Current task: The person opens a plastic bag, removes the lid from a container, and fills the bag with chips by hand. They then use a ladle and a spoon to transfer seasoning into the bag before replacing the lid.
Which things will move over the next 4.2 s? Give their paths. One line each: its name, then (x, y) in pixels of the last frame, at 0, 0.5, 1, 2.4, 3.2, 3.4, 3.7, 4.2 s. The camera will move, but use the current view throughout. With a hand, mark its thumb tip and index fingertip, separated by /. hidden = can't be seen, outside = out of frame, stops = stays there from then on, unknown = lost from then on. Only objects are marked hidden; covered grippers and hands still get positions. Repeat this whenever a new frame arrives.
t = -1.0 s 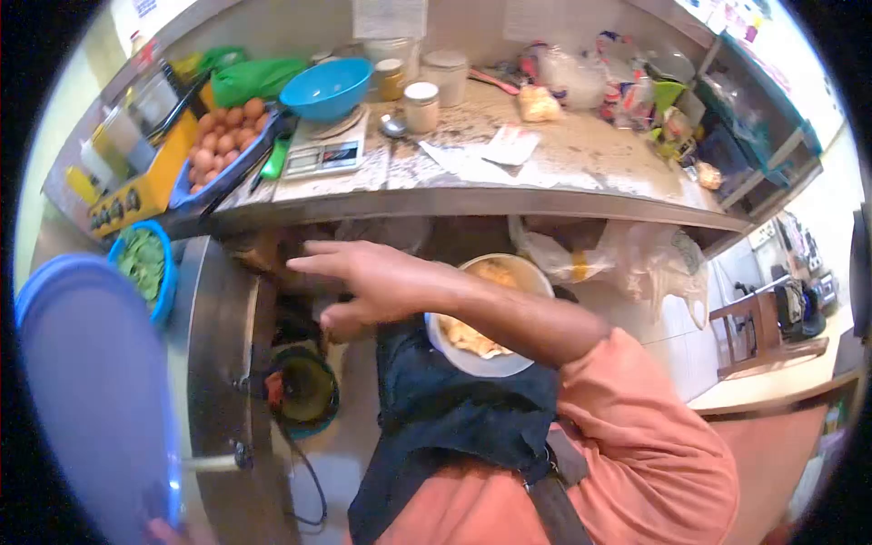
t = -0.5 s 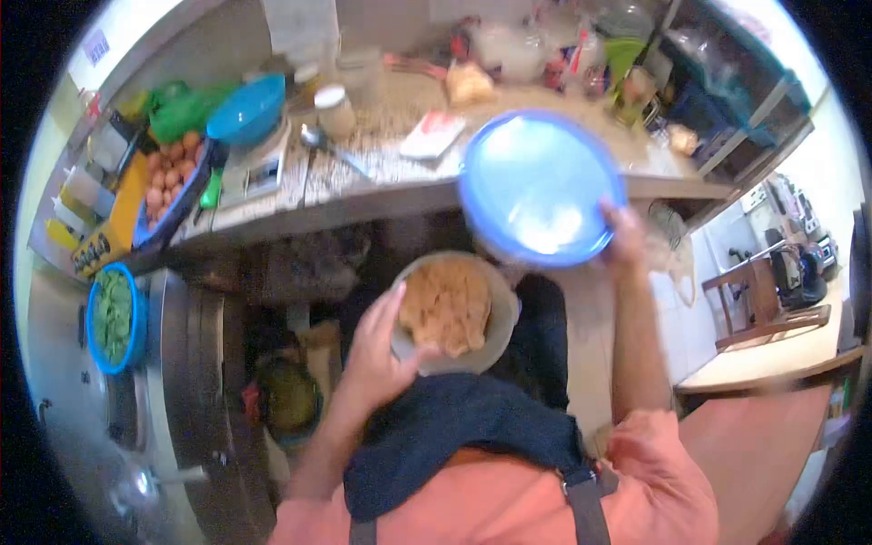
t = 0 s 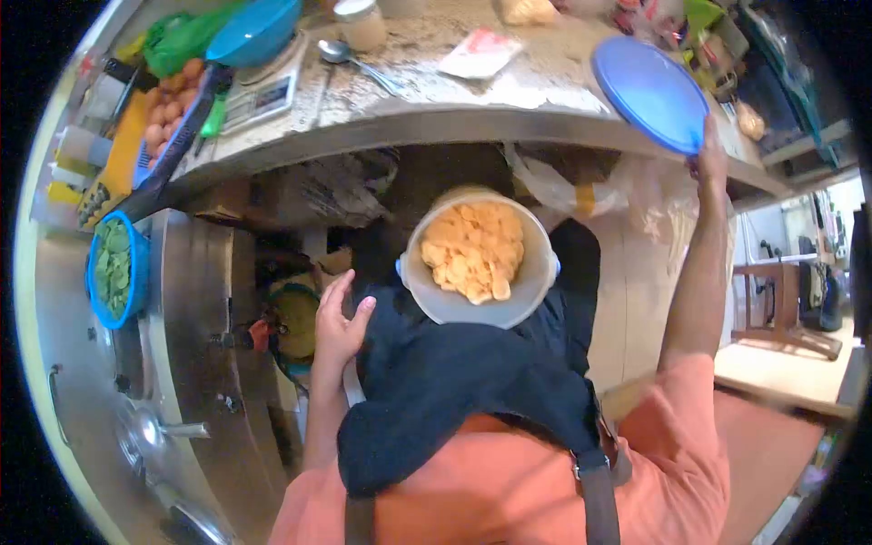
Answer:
clear plastic bag: hidden hidden hidden (621, 155) (442, 296) (438, 296) (445, 296) (457, 283)
orange chip: hidden hidden hidden hidden hidden hidden (472, 249) (542, 475)
left hand: (371, 297)/(351, 269) (434, 96)/(436, 70) (472, 82)/(475, 70) (485, 64)/(483, 47) (434, 300)/(429, 287) (429, 293)/(424, 282) (428, 296)/(425, 291) (453, 286)/(448, 281)
right hand: (708, 114)/(693, 143) (659, 110)/(677, 99) (486, 81)/(491, 71) (669, 175)/(685, 153) (466, 216)/(468, 216) (460, 202)/(463, 203) (474, 248)/(478, 240) (651, 489)/(642, 486)

